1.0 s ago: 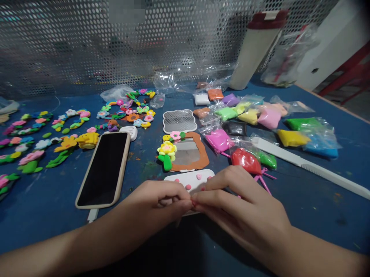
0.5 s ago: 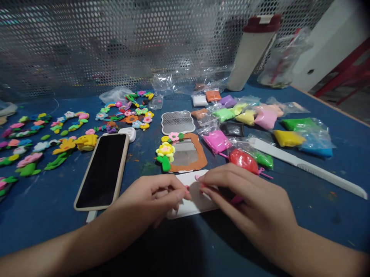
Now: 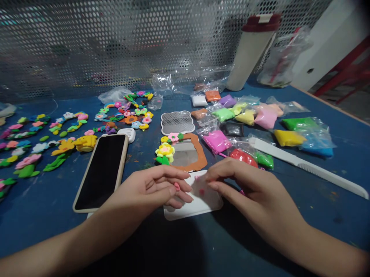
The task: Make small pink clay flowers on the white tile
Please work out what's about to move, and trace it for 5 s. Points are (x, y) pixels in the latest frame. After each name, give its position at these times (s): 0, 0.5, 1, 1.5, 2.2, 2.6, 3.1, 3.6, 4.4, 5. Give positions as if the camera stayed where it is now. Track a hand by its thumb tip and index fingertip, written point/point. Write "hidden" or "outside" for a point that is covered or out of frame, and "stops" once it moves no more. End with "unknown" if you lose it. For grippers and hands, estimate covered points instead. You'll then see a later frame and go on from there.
thin pink sculpting stick: (267, 191) (267, 191) (267, 191) (267, 191) (267, 191) (267, 191) (267, 191) (268, 175) (269, 151) (277, 158)
small pink clay ball: (177, 186) (174, 182) (171, 178) (168, 174) hidden hidden (185, 149) stops
left hand: (186, 188)/(190, 179) (169, 163)/(172, 181) (168, 162)/(168, 172) (174, 176)/(171, 178) (182, 149)/(186, 150) (192, 154)/(185, 159) (189, 144)/(185, 144) (184, 182)/(183, 191) (185, 214)/(177, 232) (182, 209)/(179, 227)
right hand: (210, 182)/(207, 186) (211, 186)/(203, 188) (195, 211)/(188, 218) (192, 199)/(191, 206) (219, 191)/(207, 182) (327, 165)/(305, 158) (287, 173)/(277, 173) unknown

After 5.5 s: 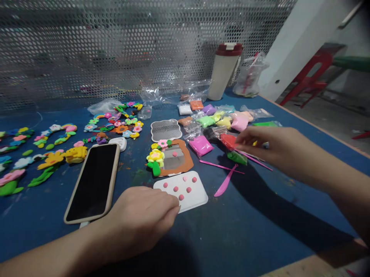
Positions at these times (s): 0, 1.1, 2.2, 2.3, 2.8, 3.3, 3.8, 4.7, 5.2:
pink needle sculpting tool: (222, 167) (202, 164) (213, 180) (210, 184) (200, 187) (199, 186) (197, 188) (208, 186) (206, 192)
small pink clay ball: (165, 185) hidden (170, 190) stops
small pink clay ball: (194, 179) (194, 179) (192, 177) (187, 181) (172, 187) stops
left hand: (170, 204)/(167, 218) (164, 189)/(175, 185) (164, 191)/(169, 191) (165, 193)/(170, 193) (167, 190)/(166, 191) (168, 187)/(167, 188) (169, 187)/(168, 188) (172, 197)/(171, 189) (172, 196)/(174, 196)
right hand: (234, 148)/(235, 149) (198, 154)/(196, 156) (193, 177)/(190, 181) (189, 180)/(186, 184) (179, 187)/(174, 190) (179, 184)/(174, 189) (179, 184)/(176, 189) (189, 187)/(186, 190) (187, 186)/(187, 193)

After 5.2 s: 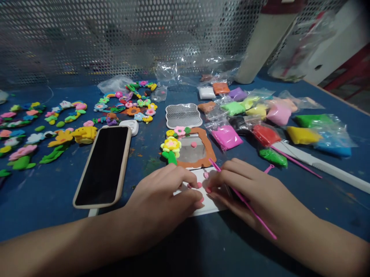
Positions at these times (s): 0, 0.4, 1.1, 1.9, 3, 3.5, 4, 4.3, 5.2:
pink needle sculpting tool: (243, 199) (233, 211) (233, 196) (230, 193) (240, 183) (250, 215) (215, 142) (244, 192) (256, 209)
small pink clay ball: (201, 199) (193, 199) hidden hidden hidden hidden hidden hidden hidden
small pink clay ball: (209, 190) (198, 199) hidden hidden hidden hidden hidden hidden hidden
left hand: (192, 196)/(196, 196) (191, 198)/(190, 200) (193, 190)/(191, 191) (196, 193)/(186, 188) (193, 194)/(193, 175) (191, 195)/(193, 177) (197, 190)/(194, 204) (199, 208)/(192, 197) (193, 195)/(194, 176)
right hand: (214, 187)/(213, 196) (202, 197)/(202, 204) (210, 185)/(199, 188) (206, 190)/(201, 188) (214, 184)/(210, 187) (225, 200)/(202, 202) (231, 193)/(227, 204) (232, 192)/(214, 194) (226, 203)/(211, 203)

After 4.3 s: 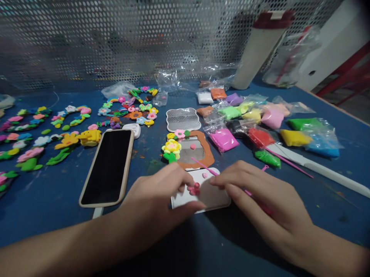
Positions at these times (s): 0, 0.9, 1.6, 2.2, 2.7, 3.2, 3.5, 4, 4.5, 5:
pink needle sculpting tool: (237, 187) (247, 201) (250, 198) (239, 197) (234, 198) (233, 201) (231, 203) (240, 183) (235, 185) (230, 185)
left hand: (198, 204)/(191, 193) (193, 193)/(193, 175) (192, 193)/(193, 178) (190, 190)/(193, 180) (191, 191)/(193, 181) (190, 193)/(193, 182) (189, 192)/(193, 183) (192, 192)/(192, 182) stops
right hand: (227, 187)/(211, 189) (222, 197)/(209, 197) (227, 192)/(212, 192) (218, 193)/(203, 191) (214, 195)/(201, 195) (212, 195)/(206, 203) (213, 198)/(204, 202) (219, 183)/(214, 190) (217, 185)/(212, 193) (212, 185)/(207, 192)

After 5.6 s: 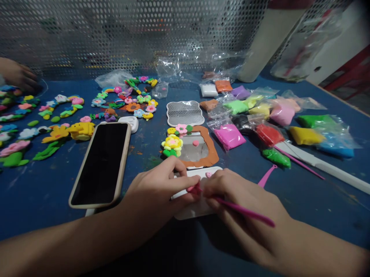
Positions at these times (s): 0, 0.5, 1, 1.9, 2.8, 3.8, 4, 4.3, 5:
pink needle sculpting tool: (238, 209) (249, 184) (246, 183) (224, 168) (227, 171) (225, 166) (225, 169) (225, 170) (228, 168)
left hand: (189, 191)/(196, 187) (197, 198)/(198, 182) (191, 191)/(198, 186) (189, 192)/(192, 191) (191, 193)/(193, 189) stops
right hand: (216, 204)/(204, 207) (230, 188)/(220, 199) (223, 188)/(212, 196) (207, 177)/(206, 189) (210, 178)/(206, 190) (209, 173)/(206, 184) (208, 175)/(203, 184) (208, 174)/(203, 186) (210, 172)/(208, 183)

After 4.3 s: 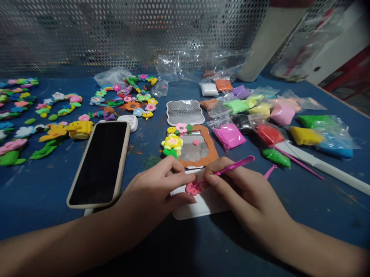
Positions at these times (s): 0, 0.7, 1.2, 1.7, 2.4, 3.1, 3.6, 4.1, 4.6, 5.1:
pink needle sculpting tool: (225, 170) (230, 168) (266, 154) (248, 179) (245, 180) (285, 146) (286, 153) (284, 167) (262, 169) (264, 193)
right hand: (208, 174)/(204, 186) (211, 172)/(209, 184) (242, 160)/(240, 172) (221, 183)/(216, 198) (223, 185)/(215, 198) (252, 154)/(249, 168) (247, 159)/(243, 170) (248, 160)/(230, 161) (259, 163)/(228, 161) (252, 160)/(228, 157)

